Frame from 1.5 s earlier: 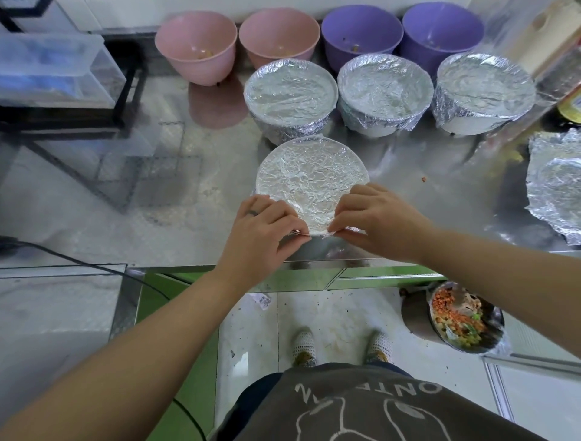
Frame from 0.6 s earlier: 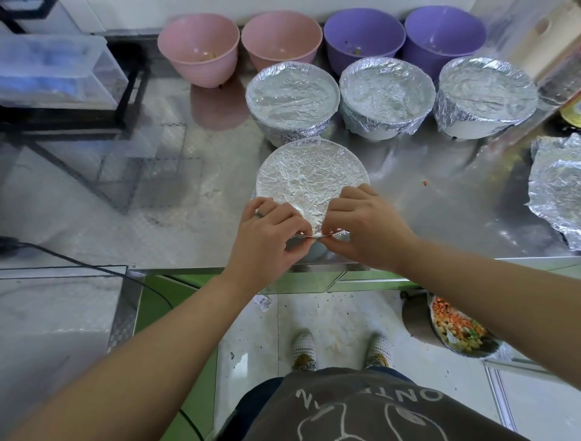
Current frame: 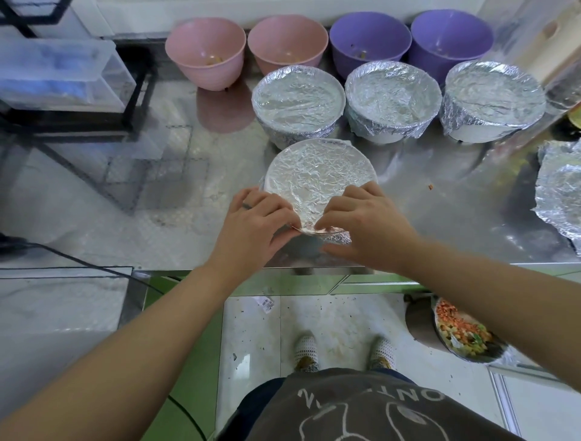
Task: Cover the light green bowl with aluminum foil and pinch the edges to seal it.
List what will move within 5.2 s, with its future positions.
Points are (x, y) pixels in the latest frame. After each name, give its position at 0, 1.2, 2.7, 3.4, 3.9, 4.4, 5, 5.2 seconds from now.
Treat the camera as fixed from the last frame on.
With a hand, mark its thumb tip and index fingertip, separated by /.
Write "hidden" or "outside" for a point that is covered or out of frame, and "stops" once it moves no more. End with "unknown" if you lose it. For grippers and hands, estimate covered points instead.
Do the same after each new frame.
left hand: (300, 229)/(293, 225) (312, 229)/(305, 229) (314, 229)/(307, 227) (317, 229)/(306, 223) (315, 225)/(307, 220) (311, 232)/(306, 222) (297, 220)/(295, 220) (296, 238)/(293, 216)
right hand: (321, 247)/(321, 237) (323, 227)/(333, 232) (338, 221)/(342, 222) (329, 224)/(336, 228) (318, 226)/(334, 228) (324, 231)/(334, 229) (326, 235)/(337, 230) (327, 235)/(338, 230)

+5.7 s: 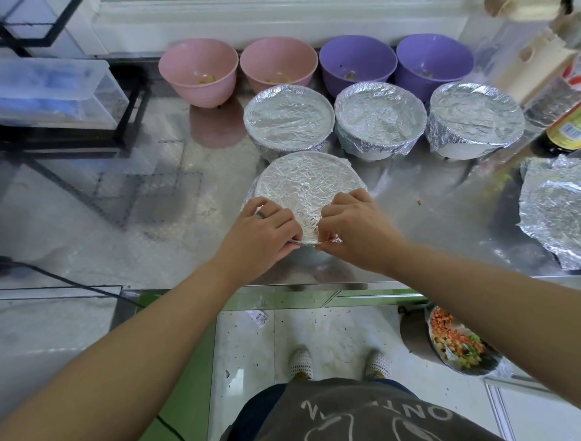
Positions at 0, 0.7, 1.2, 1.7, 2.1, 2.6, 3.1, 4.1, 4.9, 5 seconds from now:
left hand: (295, 242)/(290, 238) (291, 245)/(284, 237) (299, 245)/(292, 244) (298, 242)/(290, 243) (300, 243)/(293, 243) (301, 244)/(293, 242) (306, 242)/(299, 242) (303, 241)/(292, 241) (272, 218)/(274, 225) (269, 221)/(276, 221)
right hand: (317, 251)/(329, 248) (326, 253)/(323, 245) (325, 239)/(332, 245) (334, 240)/(331, 241) (324, 238)/(330, 240) (315, 249)/(324, 248) (314, 250)/(323, 248) (315, 252)/(321, 251) stops

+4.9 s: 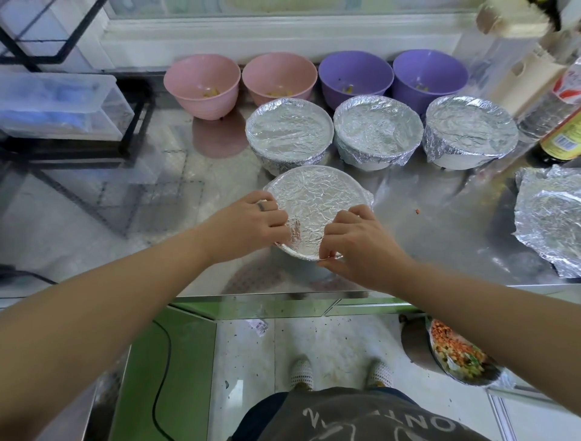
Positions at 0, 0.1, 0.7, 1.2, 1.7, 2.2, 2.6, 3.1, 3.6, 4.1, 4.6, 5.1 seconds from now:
left hand: (273, 227)/(275, 234) (270, 230)/(277, 230) (292, 254)/(286, 246) (302, 248)/(297, 250) (303, 250)/(298, 250) (308, 249)/(300, 250) (298, 248)/(293, 246) (309, 249)/(303, 248) (310, 245)/(301, 247) (310, 247)/(303, 247) (310, 251)/(301, 248) (308, 246)/(300, 246)
right hand: (319, 263)/(329, 263) (319, 262)/(328, 263) (331, 262)/(325, 253) (326, 248)/(330, 254) (316, 245)/(331, 251) (316, 250)/(324, 248) (331, 254)/(325, 248) (333, 240)/(319, 241) (319, 247)/(325, 251) (322, 245)/(326, 254) (316, 247)/(326, 251) (314, 253)/(324, 254)

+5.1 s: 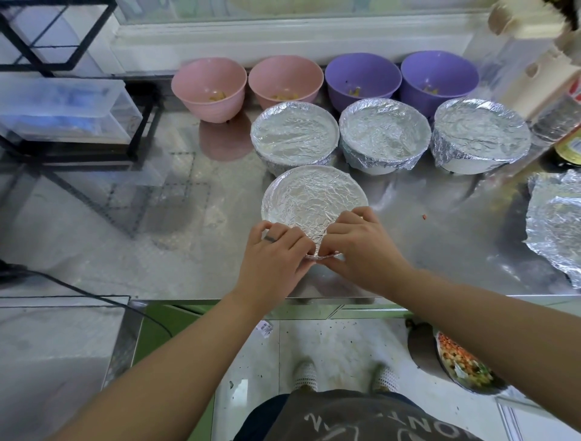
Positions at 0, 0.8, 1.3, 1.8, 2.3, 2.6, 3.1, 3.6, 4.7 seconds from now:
right hand: (317, 259)/(327, 260) (320, 256)/(327, 259) (313, 257)/(323, 258) (326, 249)/(331, 254) (324, 247)/(332, 255) (319, 250)/(332, 253) (312, 253)/(319, 256) (306, 250)/(317, 257) (316, 255)/(326, 258)

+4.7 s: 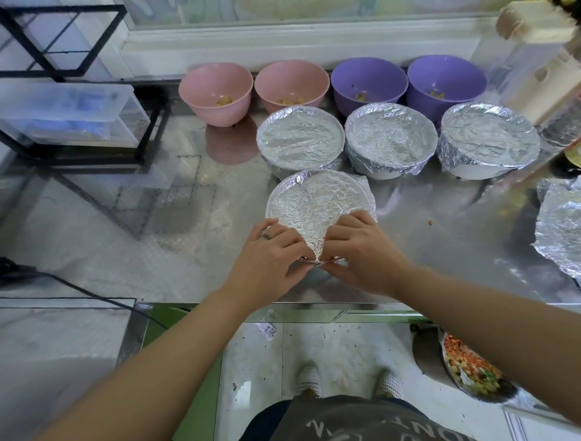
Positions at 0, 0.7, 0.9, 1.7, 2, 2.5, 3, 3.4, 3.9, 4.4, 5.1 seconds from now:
foil-covered light green bowl: (320, 216) (320, 217) (319, 217) (320, 217) (321, 217) (326, 235) (324, 235) (323, 235) (318, 233) (321, 227) (321, 225)
left hand: (312, 261)/(307, 258) (302, 255)/(299, 257) (297, 251)/(295, 254) (305, 256)/(302, 257) (307, 257)/(303, 254) (314, 272)/(302, 260) (339, 247)/(302, 198) (314, 222)/(292, 184) (302, 265)/(300, 248) (296, 275)/(283, 263) (315, 280)/(313, 278)
right hand: (321, 261)/(331, 263) (331, 269)/(322, 236) (331, 267)/(328, 226) (340, 257)/(325, 237) (329, 266)/(315, 246) (330, 245)/(329, 204) (345, 214)/(352, 191) (357, 211)/(346, 214) (334, 270)/(324, 244) (323, 281)/(309, 275) (320, 275)/(302, 275)

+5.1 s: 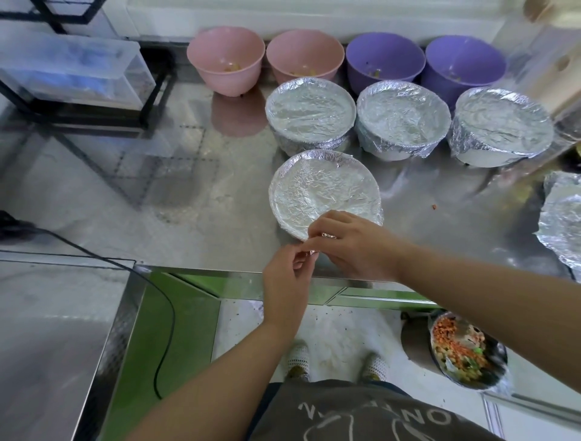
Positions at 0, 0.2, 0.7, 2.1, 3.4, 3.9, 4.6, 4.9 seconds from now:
left hand: (314, 254)/(313, 251) (309, 252)/(304, 255) (308, 239)/(292, 231) (304, 231)/(295, 210) (313, 252)/(309, 204) (304, 230)/(297, 229) (309, 230)/(303, 231) (308, 231)/(303, 231)
right hand: (321, 247)/(303, 247) (323, 248)/(306, 249) (316, 244)/(304, 238) (306, 233)/(308, 220) (343, 243)/(335, 203) (331, 240)/(333, 238) (326, 230)/(331, 234) (325, 231)/(332, 234)

